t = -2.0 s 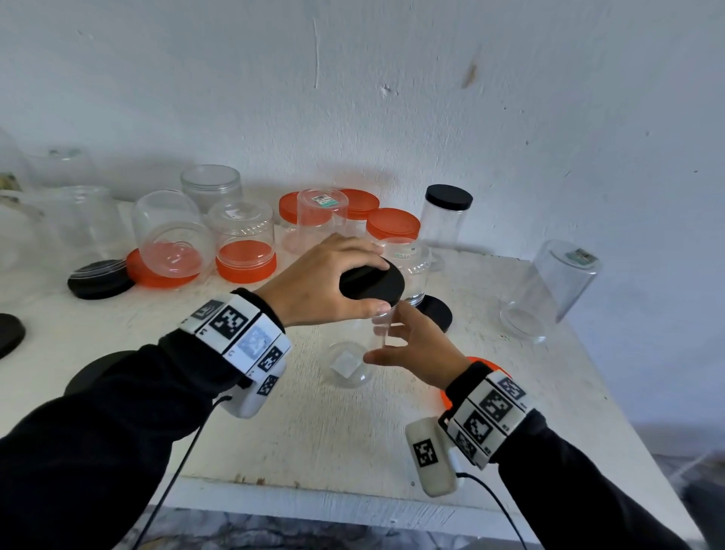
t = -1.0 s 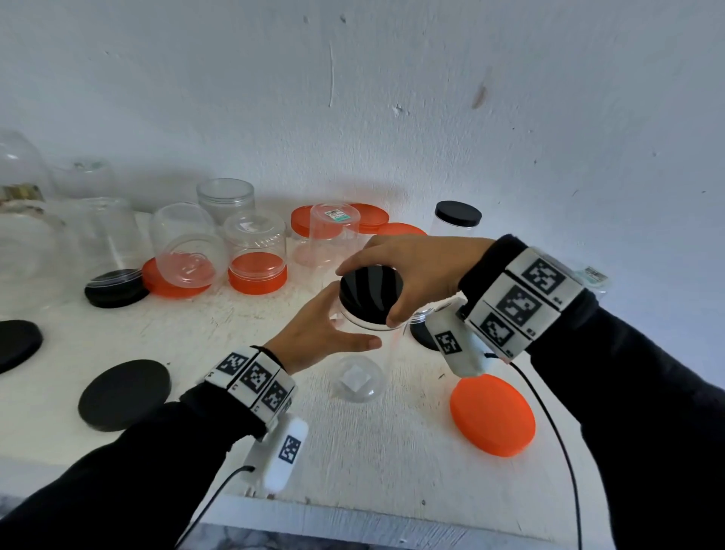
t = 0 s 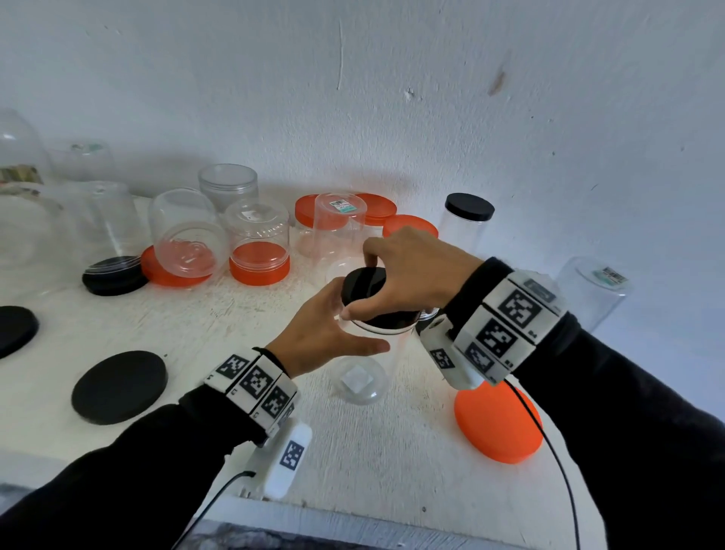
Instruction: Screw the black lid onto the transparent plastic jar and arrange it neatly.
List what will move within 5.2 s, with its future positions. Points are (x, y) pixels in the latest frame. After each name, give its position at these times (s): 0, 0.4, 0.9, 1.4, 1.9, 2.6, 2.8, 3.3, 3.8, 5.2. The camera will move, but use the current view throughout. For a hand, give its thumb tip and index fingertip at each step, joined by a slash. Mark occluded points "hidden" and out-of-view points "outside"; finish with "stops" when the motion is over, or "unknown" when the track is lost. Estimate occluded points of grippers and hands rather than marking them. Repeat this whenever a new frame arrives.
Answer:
left hand: (388, 345)/(373, 279) (383, 351)/(379, 287) (376, 348)/(377, 286) (374, 351)/(377, 287) (380, 350)/(380, 286) (386, 355)/(378, 280) stops
right hand: (337, 307)/(363, 267) (372, 326)/(337, 271) (386, 327)/(332, 284) (374, 329)/(334, 282) (357, 320)/(346, 268) (379, 336)/(331, 285) (333, 310)/(361, 274) (335, 311)/(354, 270) (336, 309)/(355, 269) (340, 311)/(362, 270)

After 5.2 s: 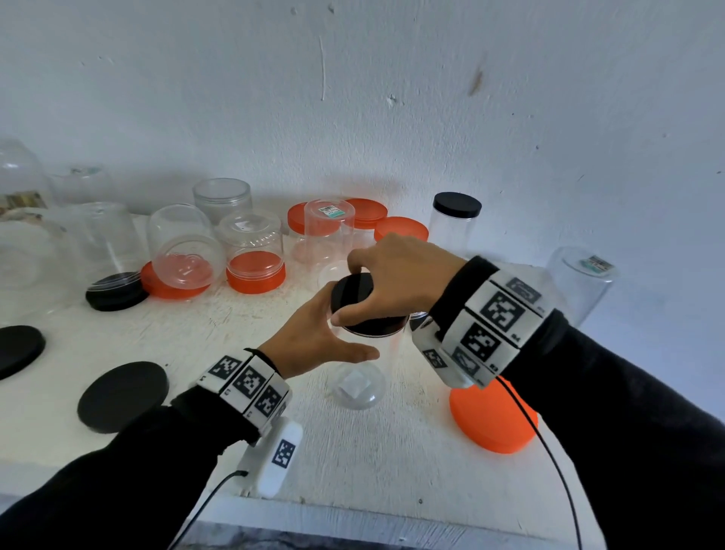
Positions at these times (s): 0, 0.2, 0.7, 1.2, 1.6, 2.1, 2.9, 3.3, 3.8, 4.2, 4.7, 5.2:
tall clear plastic jar: (364, 362) (363, 362) (363, 363) (366, 363) (366, 363) (365, 363) (369, 362) (472, 297) (484, 276) (479, 273) stops
black screw lid: (368, 304) (366, 305) (366, 306) (368, 305) (368, 306) (369, 307) (374, 307) (501, 259) (509, 254) (498, 238) (490, 231) (488, 228)
left hand: (377, 352)/(362, 286) (381, 354)/(367, 279) (381, 354)/(365, 280) (384, 358)/(369, 282) (386, 358)/(372, 282) (382, 354)/(365, 289) (393, 354)/(372, 288) (368, 297)/(365, 268) (383, 301)/(367, 257) (383, 299)/(367, 260) (385, 297)/(367, 263) (393, 301)/(364, 257)
right hand: (326, 310)/(349, 271) (369, 334)/(320, 287) (358, 334)/(325, 283) (343, 323)/(329, 282) (353, 327)/(331, 281) (335, 316)/(344, 278) (348, 325)/(341, 276) (479, 281)/(481, 224) (493, 274)/(504, 232) (486, 250)/(493, 228) (477, 252)/(487, 219) (464, 250)/(477, 212)

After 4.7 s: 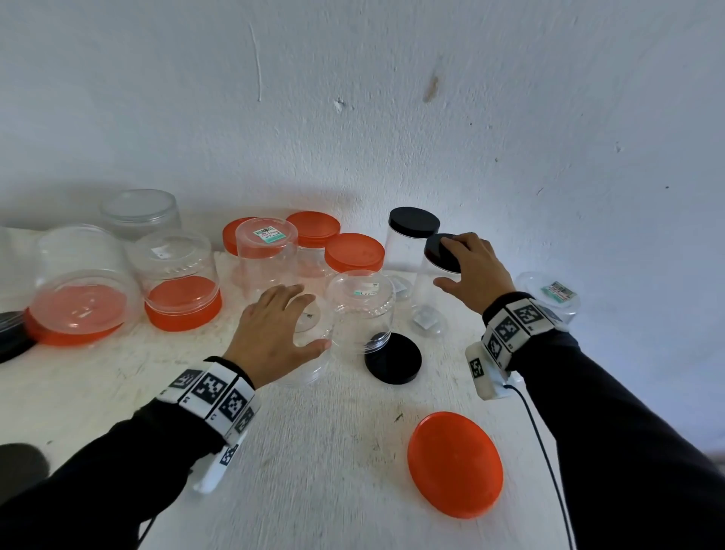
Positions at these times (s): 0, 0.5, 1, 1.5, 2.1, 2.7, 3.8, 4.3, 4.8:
wide orange lid: (454, 464) (454, 464) (454, 464) (454, 464) (454, 464) (455, 469) (150, 406) (218, 397) (272, 397)
short wide clear jar: (300, 340) (300, 340) (309, 374) (326, 405) (523, 422) (577, 458) (294, 403) (282, 411) (277, 438)
left hand: (330, 342)/(314, 294) (340, 345)/(309, 287) (302, 406)/(305, 309) (304, 403)/(305, 348) (421, 459)/(440, 399) (437, 514)/(478, 435) (150, 480)/(168, 363) (217, 460)/(233, 356) (272, 453)/(284, 357)
right hand: (436, 278)/(445, 240) (421, 276)/(434, 233) (326, 401)/(317, 323) (313, 440)/(313, 332) (526, 472)/(523, 355) (573, 504)/(608, 403) (304, 461)/(323, 363) (281, 457)/(297, 376) (282, 458)/(296, 371)

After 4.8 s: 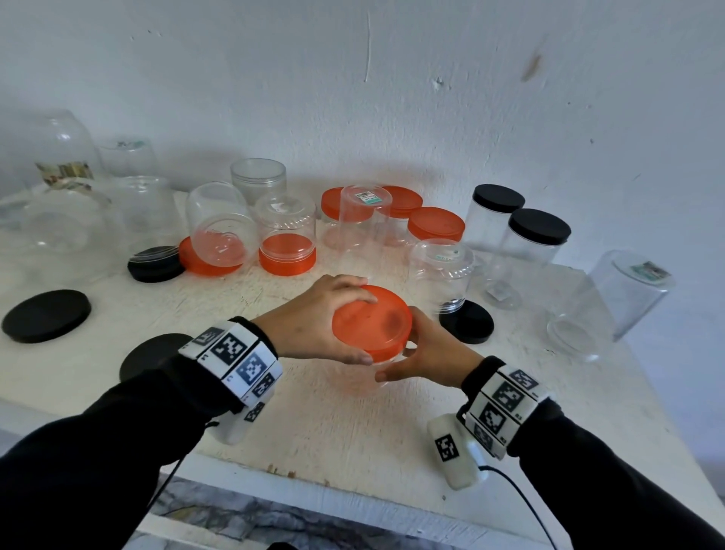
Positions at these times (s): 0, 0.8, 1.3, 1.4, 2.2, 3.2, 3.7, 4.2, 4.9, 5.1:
wide orange lid: (372, 323) (363, 326) (360, 329) (359, 331) (360, 337) (362, 335) (367, 334) (410, 319) (413, 313) (394, 293)
short wide clear jar: (367, 363) (360, 361) (360, 366) (359, 367) (359, 370) (363, 369) (365, 368) (403, 356) (402, 351) (385, 331)
tall clear jar with green label: (362, 229) (362, 229) (362, 229) (362, 229) (362, 229) (362, 229) (362, 229) (362, 229) (360, 233) (344, 242)
left hand: (373, 363)/(381, 295) (354, 378)/(355, 295) (352, 374)/(368, 300) (350, 374)/(366, 301) (355, 379)/(361, 308) (357, 379)/(366, 304) (357, 378)/(363, 310) (350, 245)/(330, 210) (374, 231)/(347, 188) (356, 244)/(338, 188)
right hand: (374, 376)/(384, 314) (364, 368)/(344, 282) (384, 362)/(328, 296) (383, 363)/(327, 299) (367, 373)/(324, 302) (349, 365)/(331, 296) (351, 362)/(341, 292) (394, 349)/(389, 296) (400, 348)/(401, 310) (396, 346)/(393, 312)

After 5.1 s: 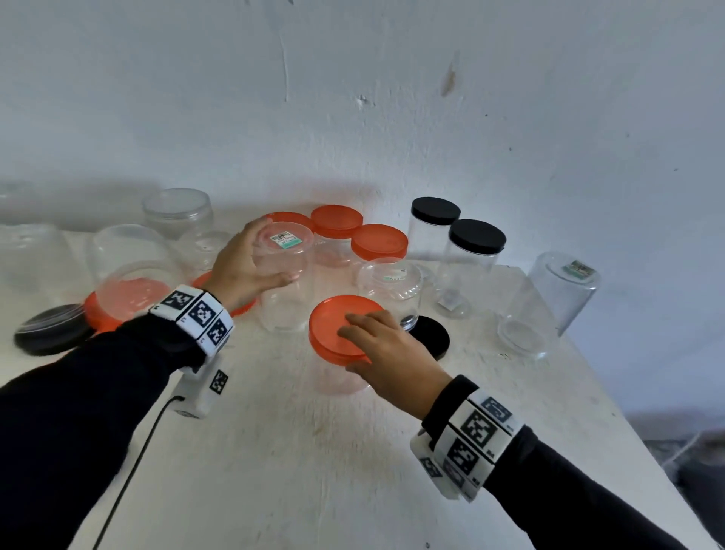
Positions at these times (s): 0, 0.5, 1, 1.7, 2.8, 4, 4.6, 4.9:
wide orange lid: (346, 328) (314, 265) (309, 253) (314, 256) stops
short wide clear jar: (341, 369) (316, 296) (311, 285) hidden (316, 291) stops
tall clear jar with green label: (284, 277) (206, 301) (208, 300) (195, 310) (311, 323) (413, 358) (426, 376) (414, 382)
black screw lid: (49, 459) (49, 459) (49, 459) (36, 483) (175, 342) (355, 311) (426, 328) (442, 339)
left hand: (298, 277)/(270, 219) (226, 307)/(193, 242) (232, 308)/(185, 233) (107, 462)/(132, 406) (216, 355)/(205, 285) (364, 318)/(362, 259) (426, 341)/(431, 281) (442, 353)/(445, 298)
right hand: (355, 383)/(347, 347) (313, 286)/(310, 268) (306, 270)/(308, 257) (192, 310)/(175, 245) (331, 368)/(362, 309) (411, 408)/(436, 343) (422, 399)/(445, 350) (413, 399)/(432, 352)

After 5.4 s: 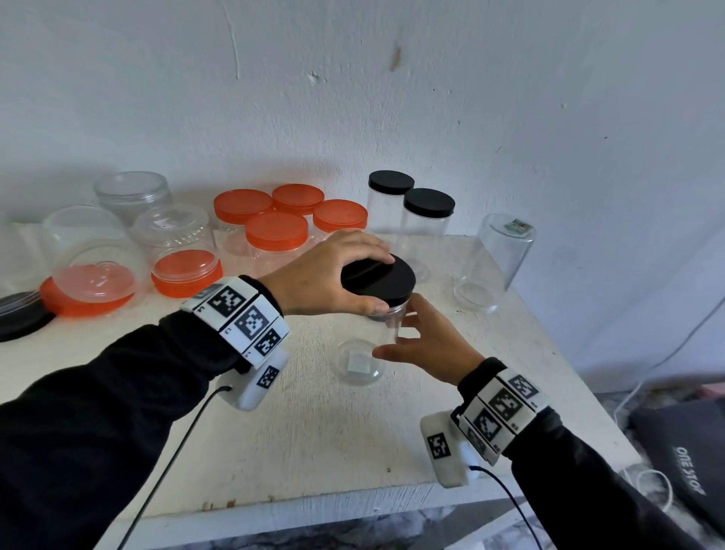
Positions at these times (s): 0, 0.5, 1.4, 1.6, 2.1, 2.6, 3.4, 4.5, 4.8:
left hand: (389, 306)/(396, 259) (379, 335)/(356, 257) (375, 336)/(371, 277) (373, 335)/(374, 278) (374, 337)/(373, 280) (377, 339)/(376, 280) (381, 341)/(375, 272) (392, 342)/(374, 265) (390, 343)/(373, 272)
right hand: (370, 349)/(384, 302) (376, 304)/(365, 229) (390, 316)/(327, 277) (393, 315)/(330, 279) (389, 319)/(329, 280) (357, 319)/(338, 268) (335, 299)/(365, 261) (372, 323)/(334, 270) (346, 306)/(351, 258)

